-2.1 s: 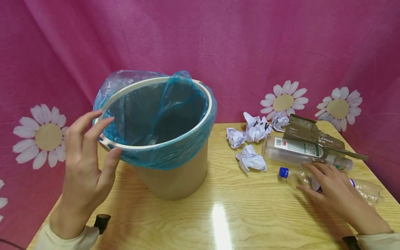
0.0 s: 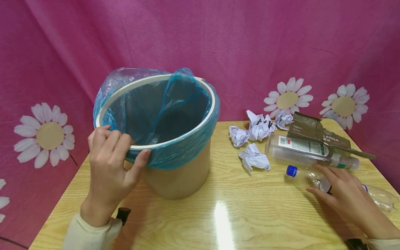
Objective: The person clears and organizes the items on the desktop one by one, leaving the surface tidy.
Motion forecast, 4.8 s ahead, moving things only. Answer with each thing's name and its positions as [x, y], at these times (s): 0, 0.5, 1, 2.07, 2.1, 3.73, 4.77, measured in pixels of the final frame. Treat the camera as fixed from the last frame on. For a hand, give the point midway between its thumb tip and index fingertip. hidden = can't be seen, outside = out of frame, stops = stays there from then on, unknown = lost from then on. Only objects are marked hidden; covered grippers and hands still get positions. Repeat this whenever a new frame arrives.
clear bottle with blue cap: [339, 185] [334, 181] [323, 172] [302, 155] [301, 154] [283, 129] hidden
right hand: [307, 174] [308, 171] [303, 163] [289, 150] [288, 149] [285, 122] unknown

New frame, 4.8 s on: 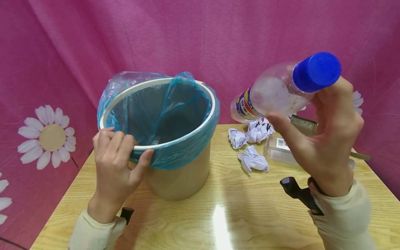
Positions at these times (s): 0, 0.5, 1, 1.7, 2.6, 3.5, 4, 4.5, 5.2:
clear bottle with blue cap: hidden hidden [226, 77] [191, 107] [184, 132] stops

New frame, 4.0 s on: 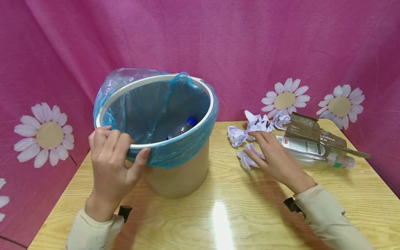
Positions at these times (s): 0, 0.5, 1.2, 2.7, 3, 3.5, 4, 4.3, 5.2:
crumpled white paper ball: [251, 158] [250, 158] [249, 159] [250, 161] [253, 156] [255, 153] [257, 149] [258, 146] [262, 138]
left hand: [144, 148] [143, 148] [144, 149] [141, 152] [140, 152] [140, 152] [140, 152] [139, 154] [136, 156]
right hand: [247, 143] [245, 154] [247, 158] [246, 159] [249, 154] [251, 149] [252, 146] [254, 144] [260, 138]

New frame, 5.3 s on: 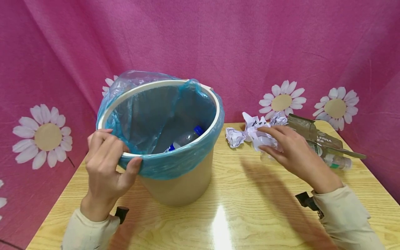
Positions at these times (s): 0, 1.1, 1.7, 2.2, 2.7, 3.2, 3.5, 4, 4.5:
crumpled white paper ball: [263, 138] [265, 125] [258, 111] [248, 101] [236, 93] [218, 92] [203, 97] [186, 107] [183, 125]
right hand: [259, 139] [263, 129] [259, 115] [249, 106] [238, 100] [222, 100] [208, 104] [191, 115] [191, 119]

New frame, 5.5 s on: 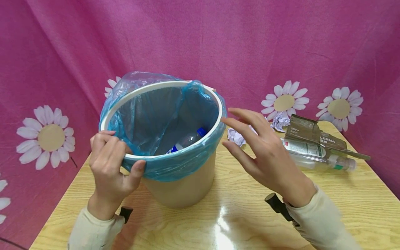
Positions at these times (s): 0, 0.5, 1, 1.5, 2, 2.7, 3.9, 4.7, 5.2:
clear bottle with white and green label: [305, 153] [305, 153] [305, 153] [305, 153] [304, 152] [304, 154] [298, 154] [295, 152] [296, 148]
flattened brown carton: [316, 137] [316, 137] [316, 137] [316, 137] [316, 137] [325, 132] [322, 135] [325, 134] [326, 134]
right hand: [225, 130] [248, 136] [274, 141] [288, 146] [299, 150] [311, 152] [308, 161] [308, 156] [308, 154]

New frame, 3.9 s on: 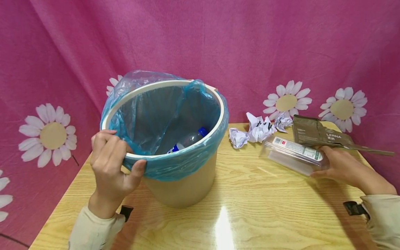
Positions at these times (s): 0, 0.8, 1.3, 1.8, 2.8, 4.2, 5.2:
clear bottle with white and green label: [300, 156] [298, 153] [299, 149] [300, 144] [303, 135] [313, 126] [287, 112]
flattened brown carton: [325, 136] [328, 136] [330, 136] [331, 159] stops
right hand: [310, 162] [310, 157] [310, 155] [314, 152] [317, 143] [330, 128] [314, 110]

